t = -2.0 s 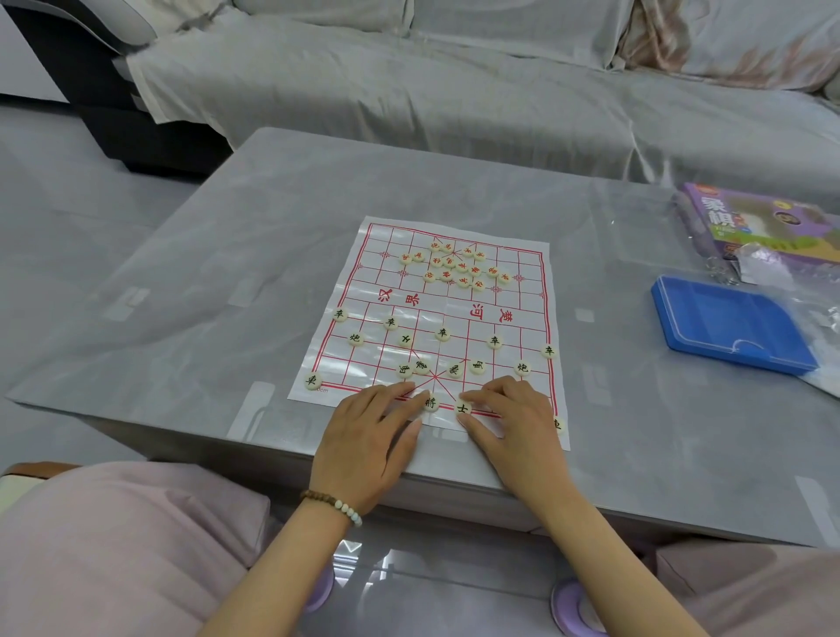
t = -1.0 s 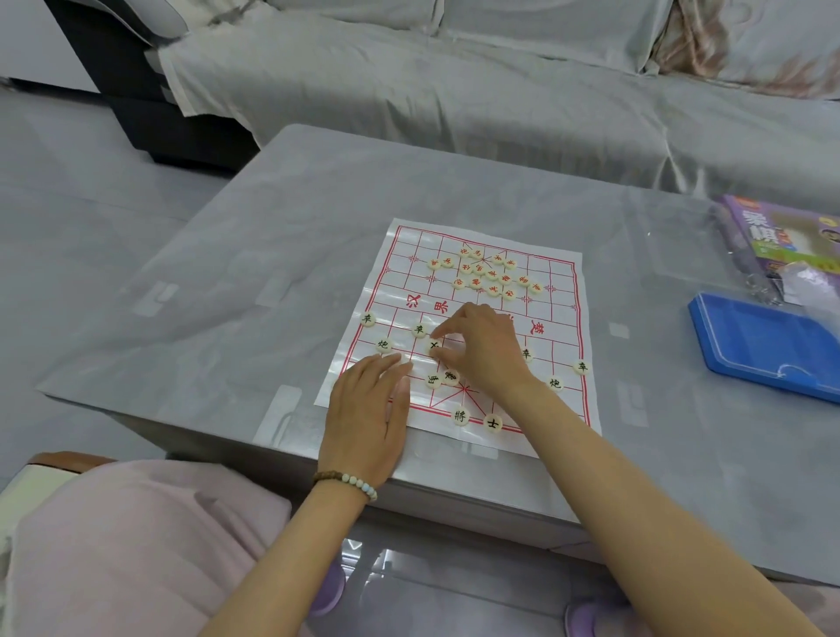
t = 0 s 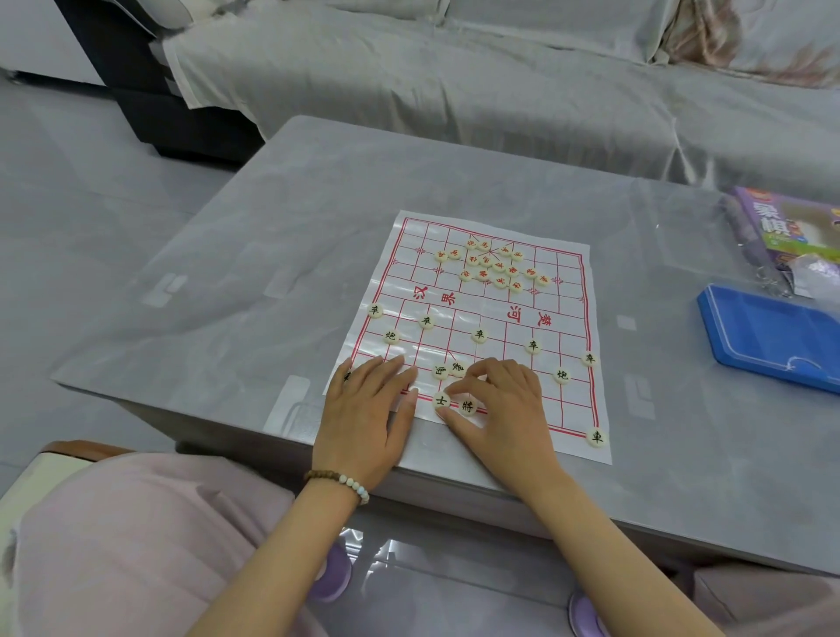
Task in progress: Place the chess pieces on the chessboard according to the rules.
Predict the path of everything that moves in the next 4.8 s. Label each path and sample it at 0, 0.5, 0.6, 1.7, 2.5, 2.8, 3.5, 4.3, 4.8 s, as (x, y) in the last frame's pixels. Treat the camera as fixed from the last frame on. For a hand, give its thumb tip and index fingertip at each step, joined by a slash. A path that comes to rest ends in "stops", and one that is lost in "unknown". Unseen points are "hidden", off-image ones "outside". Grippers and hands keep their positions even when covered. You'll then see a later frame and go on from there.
black elephant chess piece: (457, 368) (457, 368) (457, 368) (408, 391) stops
black elephant chess piece: (492, 374) (492, 374) (492, 374) hidden hidden hidden (513, 371) (534, 421) (532, 422)
left hand: (414, 386)/(415, 371) (413, 389)/(415, 371) (413, 389)/(415, 371) (365, 369)/(371, 352) (365, 369)/(369, 355) (366, 368)/(370, 351) (486, 421)/(481, 395) (507, 421)/(498, 404) (507, 417)/(496, 393)
right hand: (441, 401)/(449, 396) (448, 385)/(455, 379) (459, 370)/(462, 355) (400, 398)/(416, 375) (403, 389)/(407, 378) (430, 366)/(436, 347) (508, 374)/(505, 359) (527, 425)/(530, 411) (520, 374)/(517, 349)

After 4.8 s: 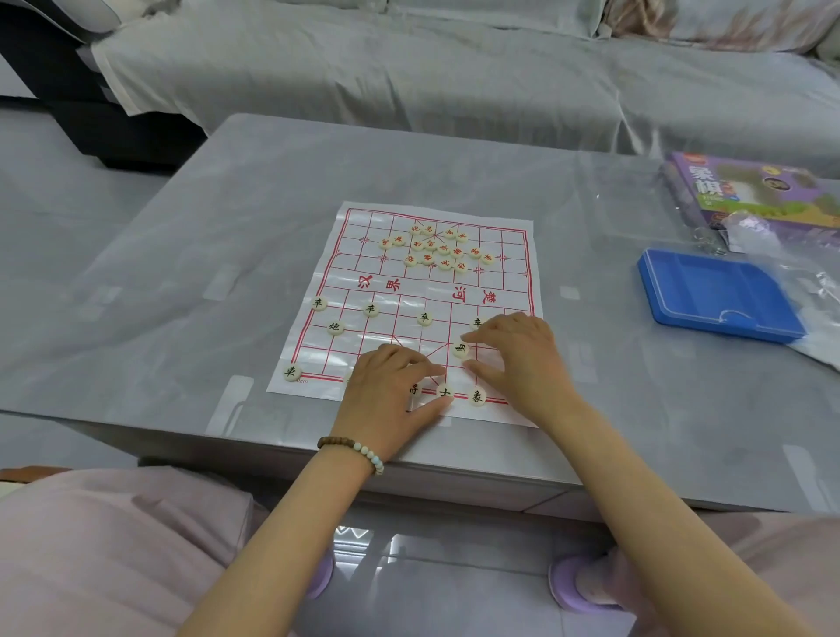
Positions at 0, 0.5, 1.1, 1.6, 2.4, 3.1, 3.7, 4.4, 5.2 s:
black horse chess piece: (461, 349) (513, 375) (511, 399) stops
black horse chess piece: hidden (386, 356) (386, 356) (386, 356) (385, 357) (327, 375) stops
left hand: (451, 395)/(442, 372) (486, 402)/(477, 374) (489, 404)/(477, 382) (486, 405)/(473, 385) (318, 384)/(302, 341) (288, 362)/(289, 335) (282, 363)/(289, 335) (293, 359)/(298, 328) (392, 277)/(394, 252)
right hand: (463, 351)/(460, 328) (500, 378)/(515, 369) (507, 403)/(508, 386) (503, 404)/(509, 390) (372, 351)/(385, 340) (315, 372)/(319, 361) (314, 372)/(318, 360) (330, 359)/(332, 345) (487, 304)/(484, 287)

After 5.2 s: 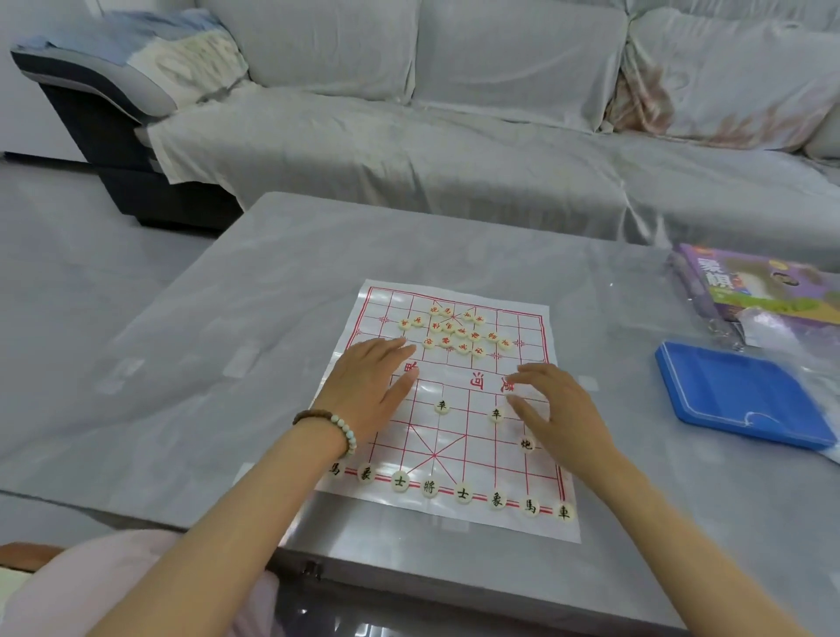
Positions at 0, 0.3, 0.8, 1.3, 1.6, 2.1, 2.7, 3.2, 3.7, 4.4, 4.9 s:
red soldier chess piece: (462, 347) (462, 347) (464, 346) (542, 364) stops
red chariot chess piece: (505, 344) (505, 344) (505, 344) (505, 344) (505, 344) (505, 344) (505, 343) (535, 322) (539, 319) stops
left hand: (414, 367)/(416, 338) (443, 352)/(442, 331) (449, 358)/(448, 335) (494, 365)/(490, 335) (490, 364)/(485, 337) (500, 374)/(487, 342) (487, 353)/(481, 317) (502, 352)/(500, 321) (516, 336)/(509, 305) (520, 334)/(512, 308) (483, 341)/(467, 312)
right hand: (507, 395)/(503, 377) (479, 360)/(482, 344) (459, 347)/(464, 336) (536, 367)/(544, 348) (538, 362)/(541, 352) (542, 361)/(545, 350) (502, 341)/(503, 331) (530, 321)/(537, 316) (533, 315)/(543, 315) (541, 317)/(549, 309) (545, 350)/(545, 343)

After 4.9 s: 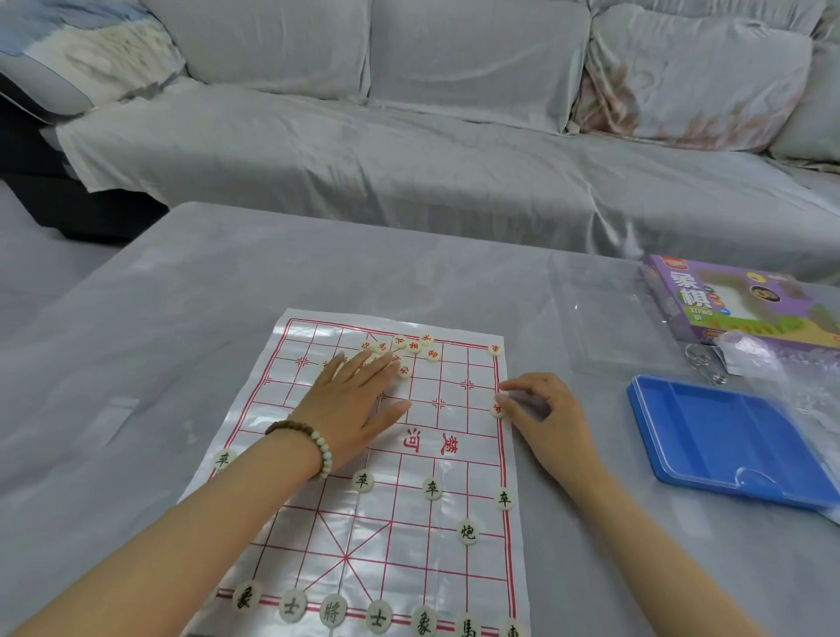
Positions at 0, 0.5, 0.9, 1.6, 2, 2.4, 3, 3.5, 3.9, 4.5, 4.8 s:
red general chess piece: (432, 355) (427, 352) (423, 359) (403, 326) (390, 331) stops
left hand: (405, 404)/(402, 351) (383, 406)/(384, 355) (406, 357)/(402, 326) (383, 351)/(380, 326) (372, 346)/(371, 327) (379, 368)/(380, 337) (418, 428)/(418, 382) (418, 430)/(417, 388) (433, 410)/(429, 364) (386, 400)/(383, 356) (369, 407)/(374, 355)
right hand: (496, 396)/(497, 387) (427, 354)/(436, 341) (426, 361)/(430, 354) (405, 325)/(408, 318) (387, 332)/(388, 322) (435, 342)/(430, 334) (440, 405)/(431, 386) (431, 401)/(435, 383) (495, 410)/(501, 398) (444, 391)/(443, 377) (411, 376)/(411, 361)

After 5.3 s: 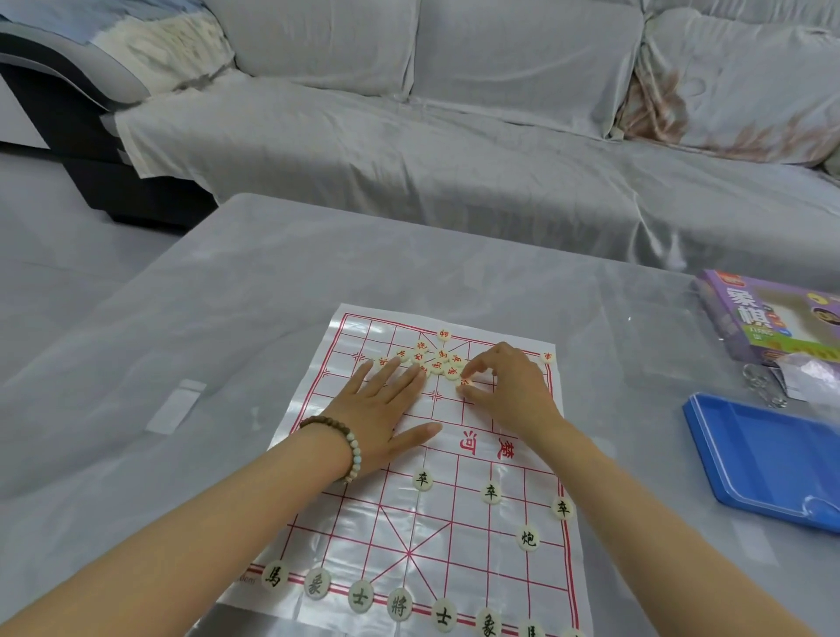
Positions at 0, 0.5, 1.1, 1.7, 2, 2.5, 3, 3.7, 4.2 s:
red advisor chess piece: (465, 382) (469, 344) stops
red soldier chess piece: hidden (469, 368) (469, 368) (469, 368) (469, 368) (458, 366) (435, 394) stops
left hand: (436, 424)/(429, 361) (430, 334)/(425, 314) (427, 331)/(429, 319) (426, 336)/(427, 319) (414, 347)/(418, 330) (434, 409)/(439, 365) (410, 400)/(418, 351) (394, 424)/(414, 382) (403, 420)/(414, 385)
right hand: (454, 381)/(460, 371) (463, 340)/(474, 334) (468, 342)/(470, 334) (466, 337)/(471, 329) (461, 352)/(465, 341) (448, 359)/(455, 347) (435, 388)/(429, 387) (429, 398)/(435, 376) (429, 391)/(433, 379)

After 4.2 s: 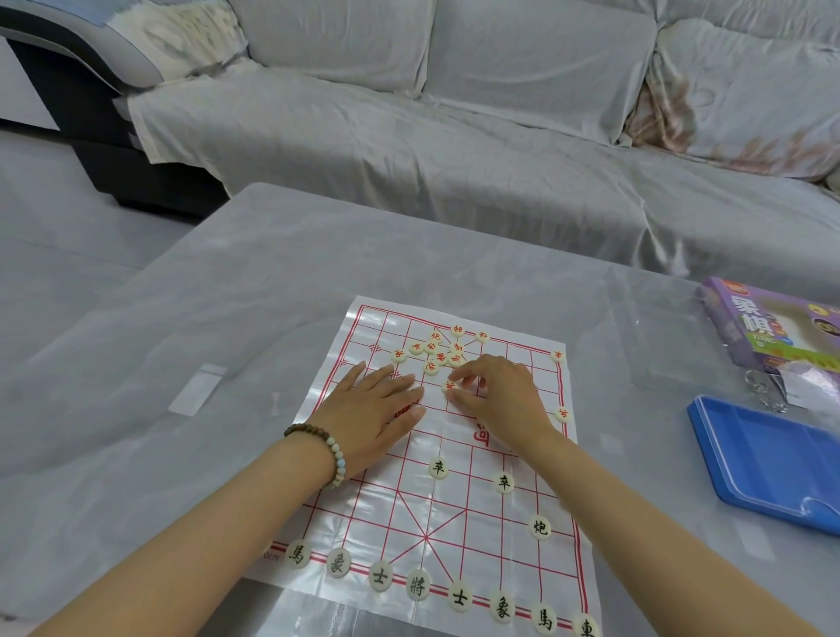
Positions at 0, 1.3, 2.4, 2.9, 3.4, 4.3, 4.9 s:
red elephant chess piece: hidden hidden (490, 363) (487, 365) (488, 367) (513, 353) (510, 342)
left hand: (424, 409)/(430, 377) (504, 389)/(503, 362) (511, 396)/(509, 379) (441, 367)/(433, 343) (447, 363)/(447, 343) (487, 348)/(487, 326) (505, 357)/(494, 332)
right hand: (444, 383)/(447, 373) (534, 379)/(547, 376) (526, 384)/(535, 373) (481, 363)/(484, 349) (478, 370)/(478, 358) (504, 351)/(511, 344) (505, 340)/(504, 334)

